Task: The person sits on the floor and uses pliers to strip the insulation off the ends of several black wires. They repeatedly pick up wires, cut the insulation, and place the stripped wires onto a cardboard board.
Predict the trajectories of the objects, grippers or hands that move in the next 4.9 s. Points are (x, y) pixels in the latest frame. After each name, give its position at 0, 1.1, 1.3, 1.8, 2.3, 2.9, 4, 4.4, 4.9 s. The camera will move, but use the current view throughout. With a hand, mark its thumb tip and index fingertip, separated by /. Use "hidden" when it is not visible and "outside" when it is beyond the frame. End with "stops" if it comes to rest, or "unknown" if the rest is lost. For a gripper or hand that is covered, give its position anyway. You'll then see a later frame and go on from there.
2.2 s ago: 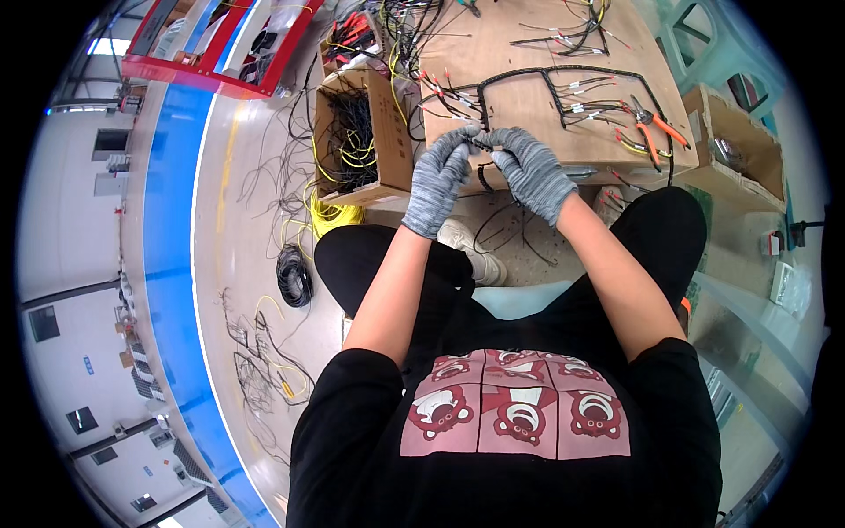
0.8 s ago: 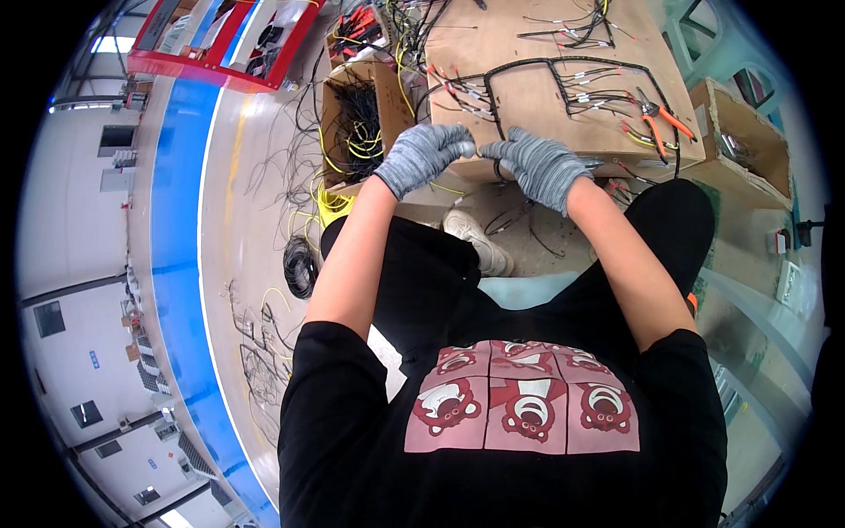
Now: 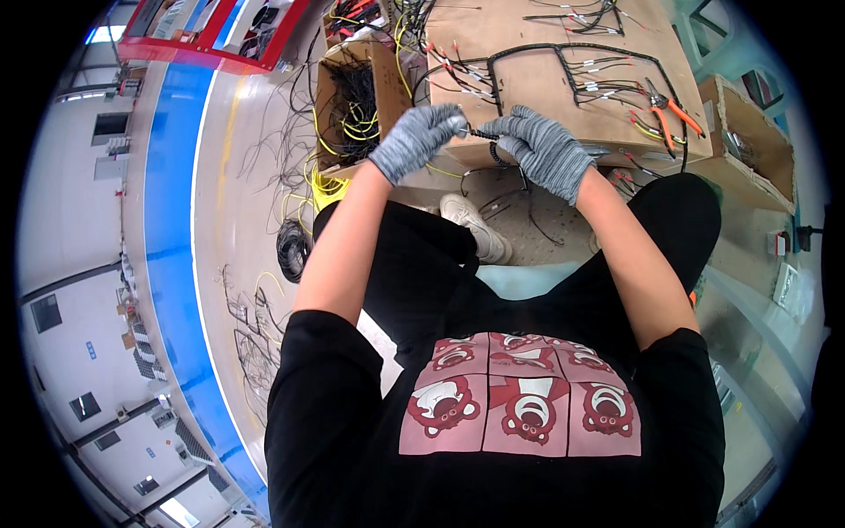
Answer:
black spiral-wrapped wire harness: (499, 103) (500, 100) (499, 100) (491, 94) (488, 87) (487, 94) (480, 107) stops
left hand: (460, 123)/(461, 123) (466, 110)/(477, 107) (467, 116)/(483, 112) (459, 102)/(482, 112) (449, 94)/(457, 97) (455, 115)/(452, 115) (455, 146)/(453, 138) (458, 157)/(454, 151) (448, 137)/(450, 118)
right hand: (505, 138)/(488, 128) (509, 132)/(496, 121) (508, 131)/(504, 121) (491, 123)/(494, 118) (494, 125)/(485, 109) (497, 130)/(492, 118) (469, 145)/(472, 153) (467, 153)/(476, 158) (474, 148)/(474, 151)

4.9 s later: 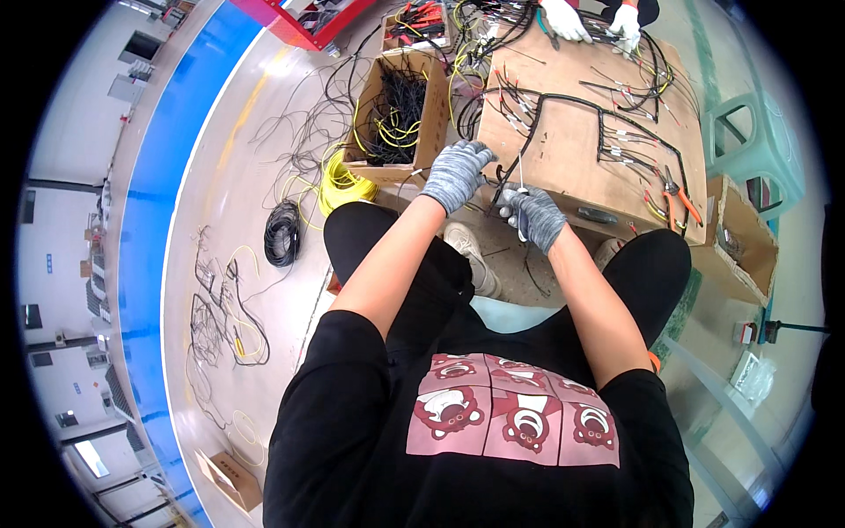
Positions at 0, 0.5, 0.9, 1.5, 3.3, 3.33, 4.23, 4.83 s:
black spiral-wrapped wire harness: (520, 153) (535, 159) (531, 158) (529, 150) (542, 155) (543, 156) (544, 154) (548, 143)
left hand: (484, 174)/(491, 157) (504, 220)/(502, 209) (499, 220)/(496, 216) (523, 209)/(519, 206) (511, 183)/(506, 176) (512, 180)/(507, 174) (517, 172)/(510, 162) (521, 165)/(519, 160)
right hand: (504, 191)/(502, 193) (531, 189)/(527, 188) (545, 171)/(534, 175) (550, 194)/(540, 187) (535, 204)/(528, 197) (534, 203)/(528, 196) (545, 200)/(532, 183) (539, 181)/(538, 174)

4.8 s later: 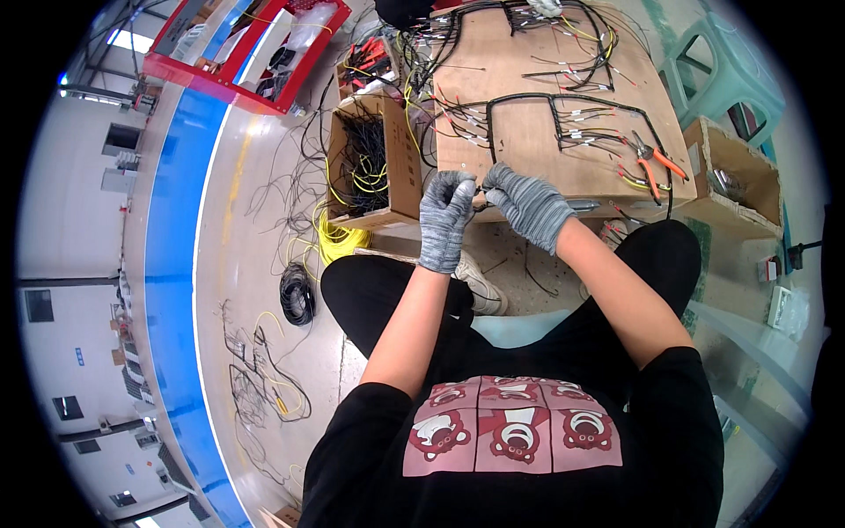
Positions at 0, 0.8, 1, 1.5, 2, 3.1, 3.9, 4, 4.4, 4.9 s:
left hand: (471, 182)/(470, 176) (485, 175)/(490, 177) (482, 183)/(489, 180) (479, 191)/(470, 186) (493, 197)/(481, 189) (479, 200)/(466, 193) (462, 186)/(458, 183) (474, 201)/(463, 194) (460, 183)/(452, 185) (453, 177)/(456, 179)
right hand: (495, 190)/(493, 184) (503, 182)/(507, 176) (503, 180)/(506, 176) (513, 196)/(492, 176) (524, 186)/(497, 163) (516, 193)/(489, 173) (505, 190)/(485, 180) (510, 185)/(492, 177) (504, 192)/(486, 184) (498, 195)/(483, 188)

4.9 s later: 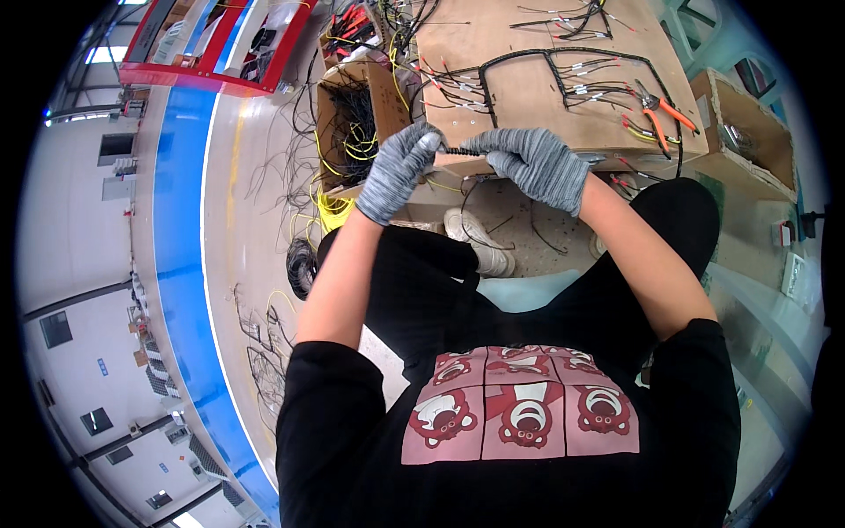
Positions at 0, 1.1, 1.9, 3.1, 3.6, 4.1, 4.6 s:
black spiral-wrapped wire harness: (492, 115) (494, 100) (499, 118) (495, 116) (494, 108) (490, 110) (490, 139)
left hand: (440, 137)/(446, 138) (455, 129)/(472, 129) (455, 158)/(446, 146) (443, 146)/(439, 146) (445, 141)/(463, 152) (457, 141)/(458, 145) (450, 207)/(455, 192)
right hand: (492, 153)/(476, 146) (492, 138)/(491, 134) (511, 162)/(506, 156) (496, 157)/(494, 149) (490, 152)/(492, 149) (492, 159)/(480, 147) (716, 151)/(713, 130)

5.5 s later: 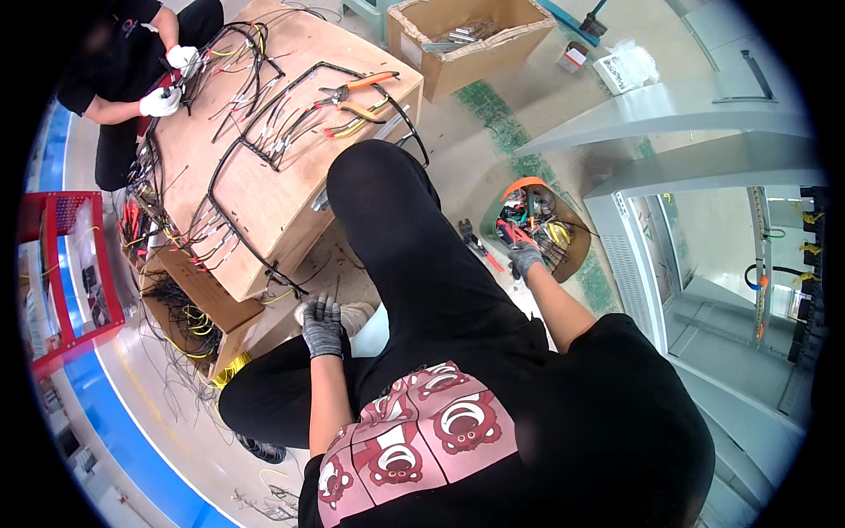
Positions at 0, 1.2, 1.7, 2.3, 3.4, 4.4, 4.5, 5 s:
black spiral-wrapped wire harness: (246, 243) (247, 244) (269, 247) (284, 217) (250, 285) (236, 268) (239, 267) (258, 269)
orange-handled wire stripper pliers: (349, 95) (349, 95) (349, 95) (386, 74) (185, 272) (186, 166) (193, 162) (290, 220)
left hand: (304, 305)/(313, 293) (293, 307)/(309, 298) (300, 303)/(312, 298) (281, 302)/(292, 282) (207, 288)/(209, 289) (222, 248)/(223, 240) (223, 248)/(224, 240) (244, 246)/(243, 240)
right hand: (507, 253)/(508, 245) (537, 166)/(543, 159) (388, 115)/(394, 71) (409, 84)/(388, 55) (196, 294)/(179, 275) (188, 223)/(194, 209) (194, 214)/(200, 202) (299, 246)/(302, 210)

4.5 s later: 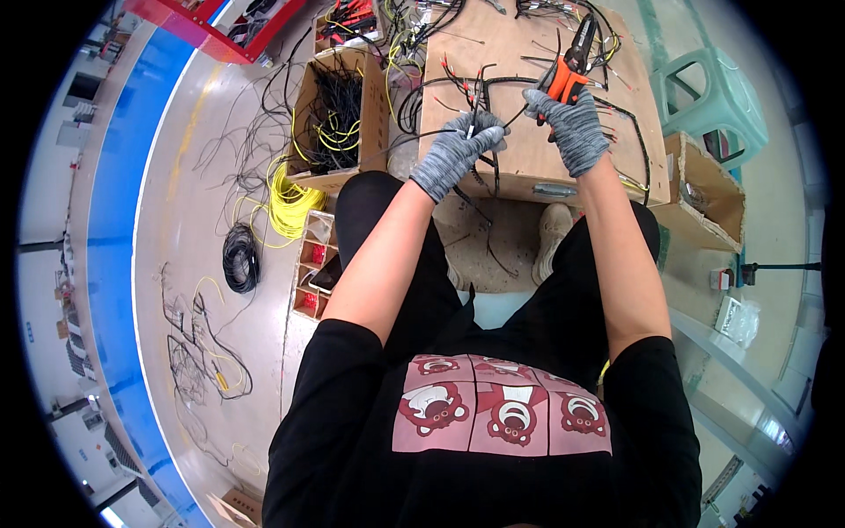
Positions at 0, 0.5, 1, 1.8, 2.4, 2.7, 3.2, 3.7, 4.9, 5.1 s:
black spiral-wrapped wire harness: (495, 158) (490, 174) (493, 188) (484, 128) (490, 125) (494, 140) (490, 146) (488, 110) (488, 158) (489, 157)
orange-handled wire stripper pliers: (570, 73) (541, 177) (530, 179) (492, 151) (506, 132) (563, 108) (513, 61) (485, 129) (522, 70) (539, 74)
left hand: (499, 133)/(502, 129) (506, 150)/(505, 145) (513, 161)/(507, 155) (454, 131)/(461, 127) (465, 126)/(469, 122) (462, 111)/(472, 107) (480, 123)/(488, 120) (450, 118)/(457, 107) (483, 139)/(485, 146) (484, 138)/(487, 146)
right hand: (528, 92)/(537, 92) (528, 199)/(548, 181) (516, 196)/(538, 176) (478, 165)/(490, 150) (484, 152)/(495, 146) (529, 134)/(535, 120) (489, 99)/(497, 81) (470, 148)/(476, 137) (495, 95)/(507, 82) (503, 96)/(515, 86)

